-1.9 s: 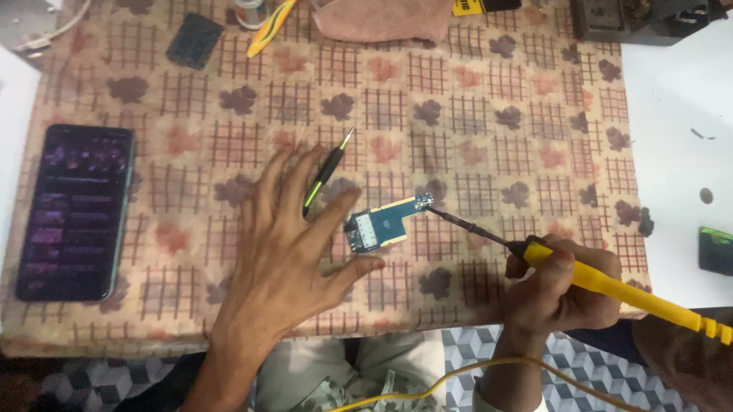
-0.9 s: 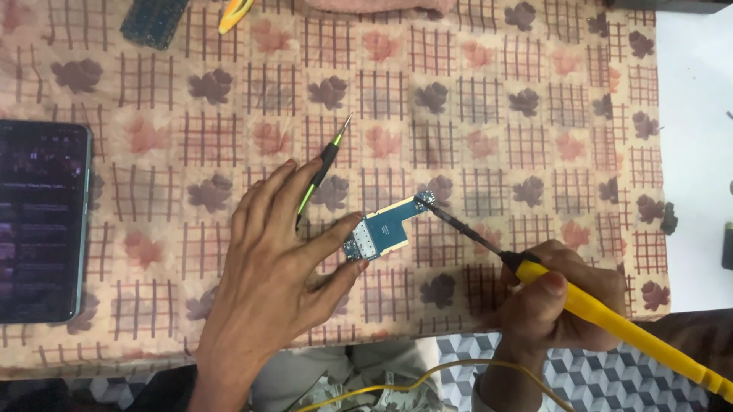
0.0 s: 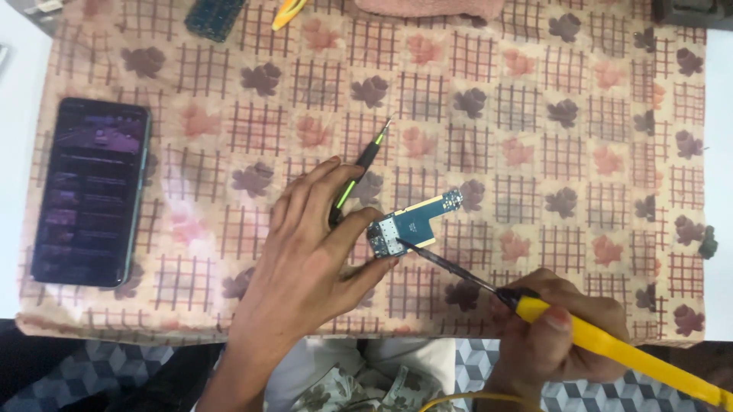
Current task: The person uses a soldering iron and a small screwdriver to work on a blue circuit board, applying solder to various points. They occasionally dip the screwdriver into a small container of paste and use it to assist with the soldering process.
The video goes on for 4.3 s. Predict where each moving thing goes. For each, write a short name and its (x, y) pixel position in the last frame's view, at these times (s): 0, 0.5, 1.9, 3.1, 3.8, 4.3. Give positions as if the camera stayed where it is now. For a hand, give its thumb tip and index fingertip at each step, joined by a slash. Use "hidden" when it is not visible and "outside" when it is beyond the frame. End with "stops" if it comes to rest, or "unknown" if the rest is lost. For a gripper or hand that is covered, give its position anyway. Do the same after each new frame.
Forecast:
yellow soldering iron: (567, 326) (601, 334) (620, 312) (612, 323) (608, 336) (609, 335)
L-shaped blue circuit board: (412, 225) (410, 231) (423, 262) (434, 231) (439, 232) (442, 233)
left hand: (391, 266)/(371, 221) (374, 275)/(386, 246) (309, 183)/(201, 54) (431, 260)/(431, 211) stops
right hand: (569, 317)/(558, 303) (645, 339)/(608, 311) (628, 302)/(597, 292) (604, 314)/(588, 292) (595, 314)/(587, 304) (592, 308)/(580, 305)

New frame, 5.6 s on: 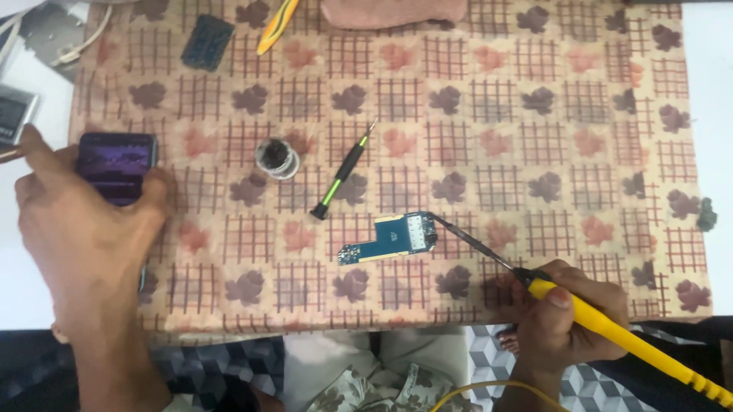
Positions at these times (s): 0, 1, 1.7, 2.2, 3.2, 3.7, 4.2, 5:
yellow soldering iron: (578, 309) (586, 309) (551, 250) (463, 249) (551, 275) (574, 292) (588, 293) (574, 319)
L-shaped blue circuit board: (391, 237) (391, 237) (391, 237) (407, 255) (489, 214) stops
blue circuit board with white disc: hidden (401, 220) (391, 226) (348, 223) (381, 236) (388, 245) (388, 243) (376, 259)
right hand: (562, 290)/(563, 282) (570, 290)/(566, 284) (491, 260)/(525, 241) (419, 283)/(441, 257) (532, 279)/(543, 253) (591, 292)/(574, 284) (607, 288)/(575, 280) (589, 304)/(574, 307)

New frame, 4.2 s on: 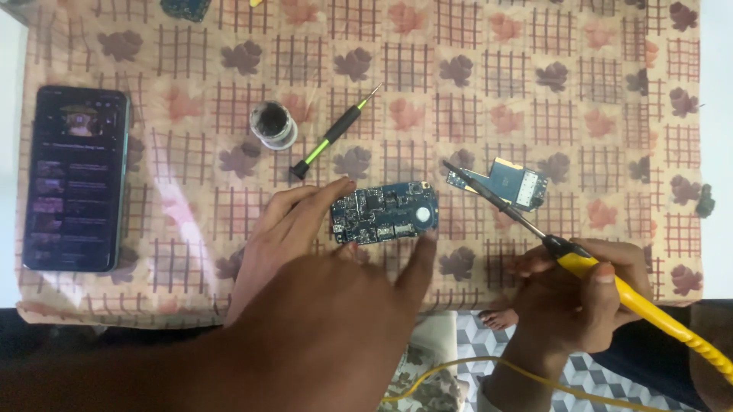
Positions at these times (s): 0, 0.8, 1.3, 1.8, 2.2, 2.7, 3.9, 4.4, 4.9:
yellow soldering iron: (586, 270) (566, 294) (557, 301) (575, 300) (571, 299) (561, 300) (545, 305) (541, 311) (543, 319)
blue circuit board with white disc: (384, 213) (368, 230) (374, 228) (375, 228) (378, 229) (372, 229) stops
left hand: (379, 273)/(377, 217) (361, 260)/(355, 203) (363, 255)/(386, 224) (371, 264)/(395, 243) (359, 265)/(396, 237) (367, 262)/(361, 200) (364, 252)/(362, 196) stops
right hand: (608, 267)/(573, 257) (585, 281)/(566, 282) (567, 288)/(554, 288) (608, 304)/(563, 303) (610, 296)/(566, 280) (592, 294)/(572, 288) (553, 303)/(537, 286) (573, 300)/(556, 296) (539, 306)/(552, 307)

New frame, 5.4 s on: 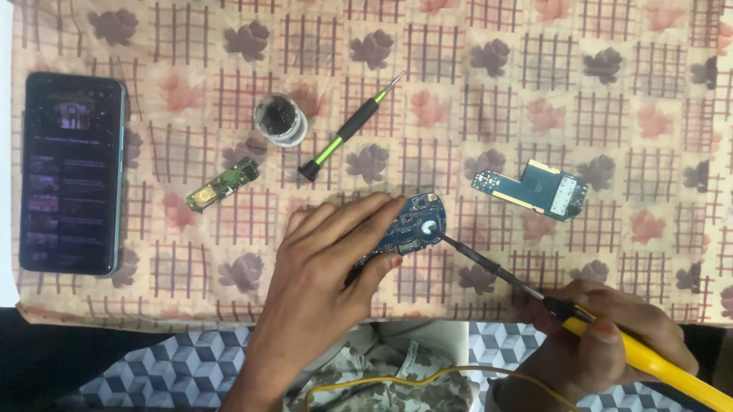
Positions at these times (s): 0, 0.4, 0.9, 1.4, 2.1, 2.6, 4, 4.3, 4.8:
yellow soldering iron: (584, 326) (597, 321) (600, 312) (589, 313) (601, 320) (614, 289) (583, 283) (569, 280) (564, 281)
blue circuit board with white disc: (397, 229) (402, 231) (403, 237) (396, 233) (401, 227) (385, 235) (382, 230) stops
green and black screwdriver: (352, 125) (352, 125) (352, 125) (352, 125) (352, 125) (352, 125) (252, 200) (283, 224) (282, 223)
left hand: (396, 261)/(401, 198) (398, 261)/(406, 203) (394, 265)/(411, 213) (388, 265)/(405, 209) (401, 264)/(399, 192) (390, 250)/(364, 192) (284, 222)/(280, 205) (306, 219)/(285, 213) (312, 211)/(292, 210)
right hand: (604, 316)/(589, 310) (574, 297)/(609, 297) (638, 297)/(610, 299) (609, 294)/(601, 295) (628, 305)/(604, 300) (674, 300)/(605, 285) (584, 287)/(597, 267) (569, 285)/(581, 268) (559, 281)/(567, 273)

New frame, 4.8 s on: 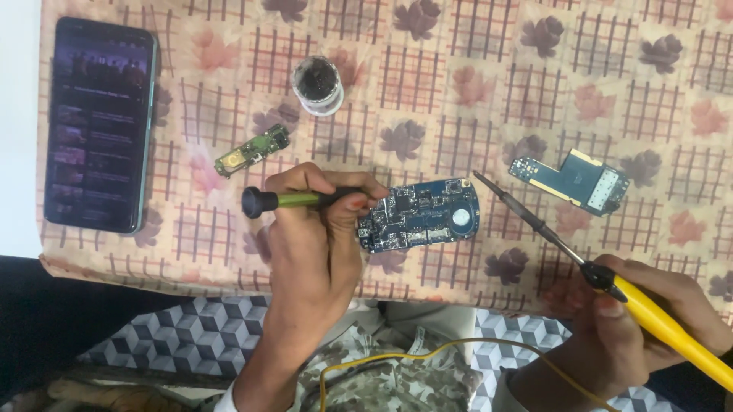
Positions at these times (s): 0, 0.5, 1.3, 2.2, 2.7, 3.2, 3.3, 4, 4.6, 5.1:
yellow soldering iron: (613, 286) (602, 291) (606, 313) (605, 320) (605, 312) stops
green and black screwdriver: (317, 199) (324, 194) (328, 198) (344, 207) (334, 197) (328, 195) (329, 195) (328, 199) (328, 195) (352, 206)
left hand: (351, 189)/(331, 186) (364, 192)/(332, 177) (365, 192)/(339, 182) (373, 203)/(356, 188) (365, 198)/(356, 186) (360, 194)/(349, 185) (363, 198)/(349, 187) (375, 198)/(347, 188) (361, 198)/(344, 185) (383, 210)/(377, 196)
right hand: (608, 285)/(615, 277) (609, 288)/(608, 261) (602, 283)/(628, 299) (578, 287)/(619, 311) (598, 282)/(620, 308) (635, 304)/(609, 307) (643, 299)/(609, 295) (623, 300)/(605, 296) (606, 299)/(586, 287) (624, 295)/(617, 309)

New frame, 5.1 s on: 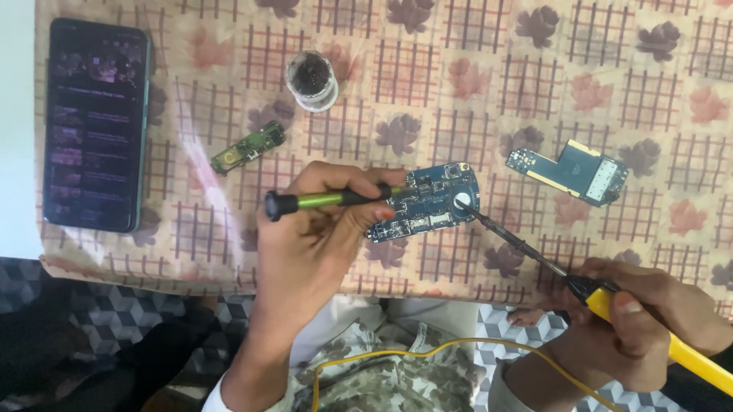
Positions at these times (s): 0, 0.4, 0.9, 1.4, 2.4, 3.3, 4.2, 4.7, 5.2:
yellow soldering iron: (601, 302) (605, 305) (596, 303) (593, 304) (602, 306) (656, 287) (633, 288) (630, 276) (635, 303)
blue circuit board with white disc: (420, 203) (426, 204) (416, 199) (419, 198) (424, 204) (420, 208) (400, 198) (424, 225) (442, 214)
green and black screwdriver: (345, 198) (357, 198) (370, 249) (398, 276) (354, 171) (317, 202) (358, 222) (358, 213) (370, 221)
left hand: (374, 201)/(366, 187) (382, 200)/(383, 196) (397, 229)/(396, 222) (426, 238)/(406, 236) (386, 182)/(367, 151) (368, 194)/(335, 185) (392, 252)/(348, 272) (357, 267)/(339, 270) (414, 268)/(352, 273)
right hand: (627, 283)/(620, 298) (618, 284)/(619, 308) (616, 293)/(610, 289) (610, 292)/(605, 290) (622, 281)/(614, 296) (680, 306)/(679, 269) (656, 301)/(672, 271) (617, 291)/(639, 260) (643, 285)/(605, 274)

